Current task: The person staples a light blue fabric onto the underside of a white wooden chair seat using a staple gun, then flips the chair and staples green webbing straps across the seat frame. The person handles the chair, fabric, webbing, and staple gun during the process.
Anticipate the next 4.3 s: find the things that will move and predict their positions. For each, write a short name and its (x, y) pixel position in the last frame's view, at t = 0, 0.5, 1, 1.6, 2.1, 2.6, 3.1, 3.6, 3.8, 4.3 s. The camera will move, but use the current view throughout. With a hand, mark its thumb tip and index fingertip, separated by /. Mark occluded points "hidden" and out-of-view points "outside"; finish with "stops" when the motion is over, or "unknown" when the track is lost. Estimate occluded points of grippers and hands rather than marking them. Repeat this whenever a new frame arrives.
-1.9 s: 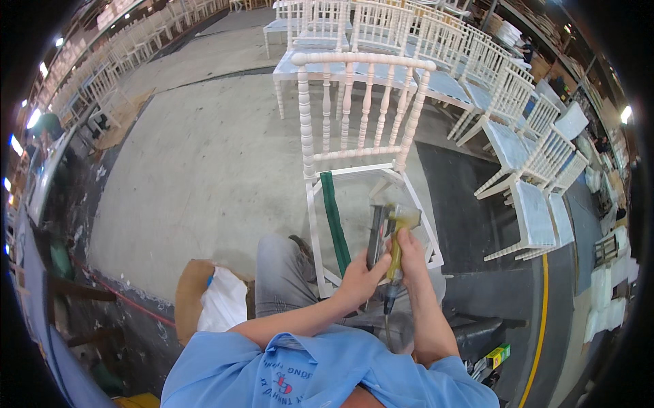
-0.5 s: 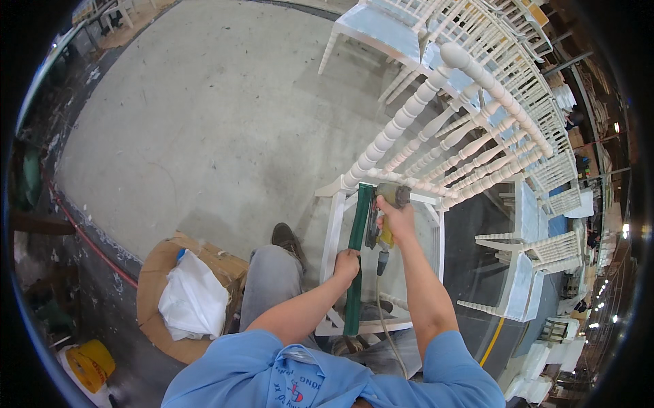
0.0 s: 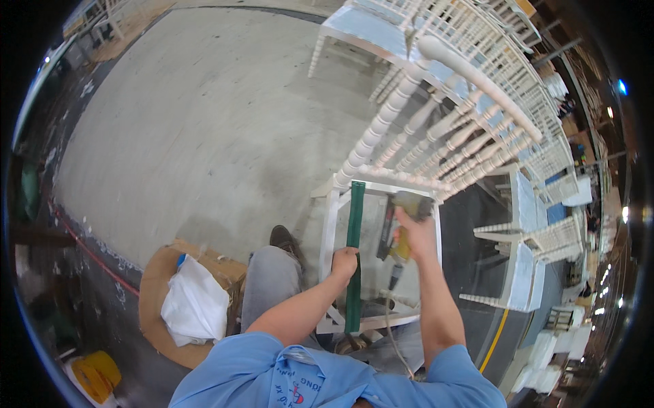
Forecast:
yellow pneumatic staple gun: (404, 224) (479, 396) (412, 397) (414, 393) hidden hidden hidden hidden hidden hidden
white wooden chair frame: (393, 189) (400, 202) (416, 198) (409, 201) (406, 190) (406, 190) (430, 185) (410, 175) (393, 172) (399, 183)
green webbing strap: (354, 255) (348, 263) (343, 263) (345, 261) (344, 245) (352, 236) (371, 224) (361, 214) (348, 217) (348, 227)
left hand: (353, 247)/(359, 249) (360, 255)/(354, 242) (340, 311)/(347, 320) (345, 303)/(348, 302) (344, 296)/(349, 300) (345, 315)/(340, 316) (370, 306)/(387, 283) (360, 301)/(376, 281) (354, 301)/(369, 280) (326, 247)/(327, 242)
right hand: (397, 208)/(397, 210) (483, 386)/(482, 385) (424, 390)/(418, 390) (420, 391)/(423, 393) (428, 327)/(424, 325) (337, 297)/(336, 294) (347, 294)/(350, 283) (352, 283)/(335, 286) (355, 282)/(341, 279) (351, 256)/(340, 255)

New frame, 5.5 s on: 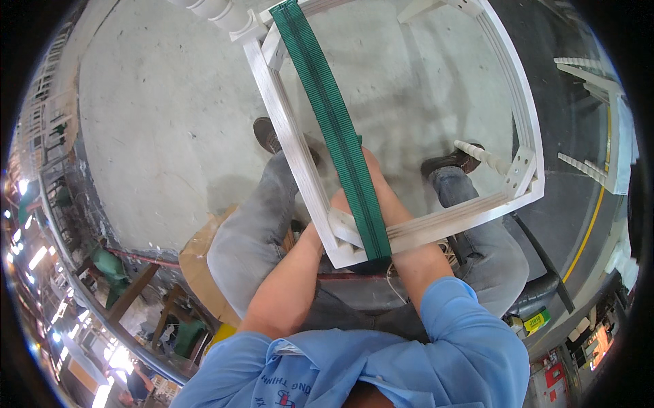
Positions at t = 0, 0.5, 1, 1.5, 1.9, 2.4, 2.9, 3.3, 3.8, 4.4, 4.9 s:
yellow pneumatic staple gun: hidden (502, 339) (498, 323) (503, 375) (406, 304) (402, 301) (391, 321) (448, 377) (441, 382) (404, 323) (394, 309)
green webbing strap: (337, 128) (327, 123) (328, 121) (354, 112) (370, 103) (371, 106) (370, 102) (360, 97) (333, 126) (335, 145) (340, 138)
left hand: (349, 182)/(353, 183) (338, 168)/(342, 170) (346, 166)/(351, 168) (363, 174)/(368, 178) (378, 170)/(377, 178) (377, 165)/(375, 177) (376, 166)/(380, 172) (347, 197)/(348, 190) (382, 231)/(381, 208) (370, 218)/(382, 215) (374, 212)/(386, 211)
right hand: (349, 140)/(340, 153) (385, 240)/(390, 236) (492, 322)/(498, 321) (508, 356)/(521, 338) (392, 284)/(407, 272) (390, 280)/(405, 270) (383, 295)/(394, 284) (456, 343)/(459, 329) (447, 348)/(448, 334) (394, 283)/(406, 275) (389, 274)/(404, 269)

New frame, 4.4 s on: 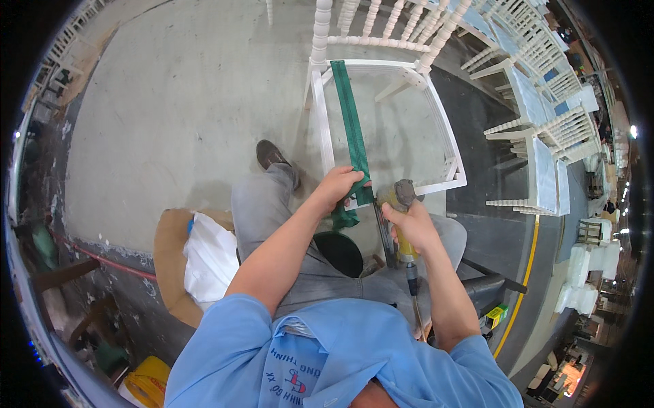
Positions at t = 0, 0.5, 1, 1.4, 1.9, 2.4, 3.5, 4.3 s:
yellow pneumatic staple gun: (399, 216) (388, 214) (405, 221) (513, 309) (464, 316) stops
red-handled scissors: (448, 355) (448, 355) (448, 355) (448, 355) (448, 355) (448, 355) (464, 277) (394, 204)
green webbing strap: (352, 128) (347, 125) (345, 126) (385, 152) (398, 157) (397, 163) (381, 140) (375, 126)
left hand: (363, 173)/(368, 179) (365, 172)/(369, 178) (365, 172)/(369, 178) (358, 205)/(360, 196) (351, 203)/(356, 193) (351, 202)/(357, 193) (354, 177)/(355, 189) (362, 182)/(368, 191)
right hand: (383, 205)/(388, 211) (376, 208)/(384, 214) (398, 210)/(400, 212) (515, 290)/(510, 292) (466, 303)/(458, 305) (469, 327)/(474, 326) (453, 278)/(469, 256) (394, 214)/(389, 198)

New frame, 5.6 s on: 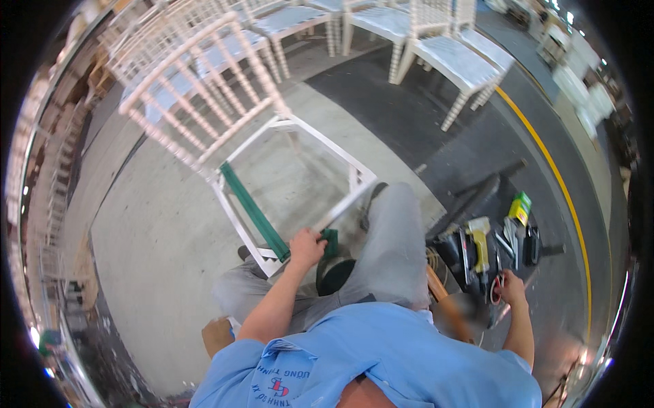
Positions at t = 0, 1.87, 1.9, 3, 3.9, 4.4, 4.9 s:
green webbing strap: (328, 243) (317, 233) (319, 232) (319, 198) (320, 190) (317, 187) (316, 196)
left hand: (326, 241)/(320, 238) (303, 215)/(306, 216) (302, 215)/(305, 216) (301, 176)/(296, 174) (282, 140)/(281, 144) (288, 152)/(282, 138) (282, 157)/(275, 141)
right hand: (496, 289)/(502, 271) (321, 212)/(320, 206) (321, 211)/(319, 204) (316, 190)/(312, 176) (294, 153)/(289, 137) (295, 152)/(288, 138) (367, 148)/(363, 140)

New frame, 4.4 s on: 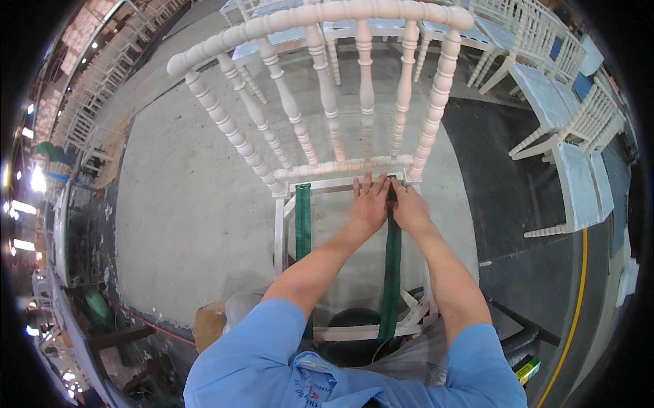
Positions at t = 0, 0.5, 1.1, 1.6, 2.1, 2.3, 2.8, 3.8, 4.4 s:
yellow pneumatic staple gun: hidden hidden (476, 385) (515, 348) (406, 205) (400, 201) (399, 198) (394, 198) (408, 199)
green webbing strap: (392, 257) (384, 257) (379, 264) (392, 258) (396, 255) (393, 255) (390, 253) (400, 253) (400, 251)
left hand: (385, 197)/(387, 176) (374, 192)/(376, 169) (374, 194)/(379, 167) (383, 197)/(385, 172) (387, 196)/(390, 173) (384, 197)/(388, 174) (381, 196)/(383, 175) (394, 212)/(390, 213) (405, 227)/(407, 228)
right hand: (392, 203)/(394, 178) (467, 261)/(468, 249) (469, 381)/(479, 374) (508, 335)/(519, 317) (401, 185)/(405, 189) (395, 181)/(399, 185) (392, 181)/(397, 188) (387, 184)/(391, 191) (402, 181)/(407, 187)

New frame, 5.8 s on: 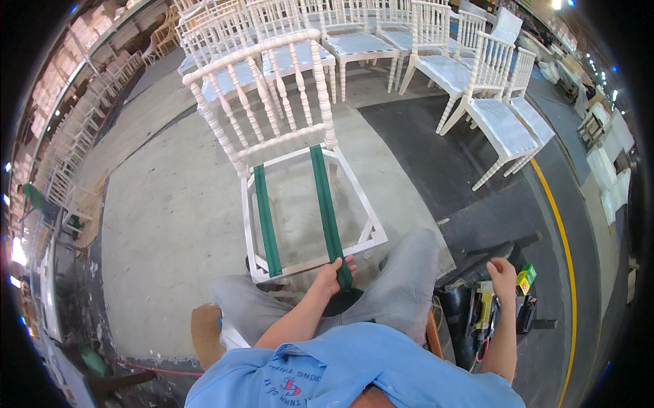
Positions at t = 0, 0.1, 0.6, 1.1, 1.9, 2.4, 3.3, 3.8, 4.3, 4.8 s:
green webbing strap: (328, 214) (316, 212) (334, 202) (338, 200) (337, 201) (332, 203) (319, 222) (318, 228) (325, 222) (332, 209)
left hand: (340, 255)/(350, 254) (328, 249)/(337, 249) (368, 266)/(372, 274) (365, 250)/(348, 245) (364, 254)/(346, 253) (358, 252)/(337, 251) (341, 241)/(345, 248) (353, 246)/(357, 252) (348, 234)/(350, 234) (346, 229)/(355, 230)
right hand: (489, 264)/(492, 260) (460, 244)/(459, 241) (348, 256)/(350, 263) (358, 268)/(362, 263) (375, 242)/(359, 243) (367, 254)/(354, 252) (363, 254)/(353, 252) (355, 263)/(347, 263) (352, 261)/(344, 264) (352, 261)/(352, 263)

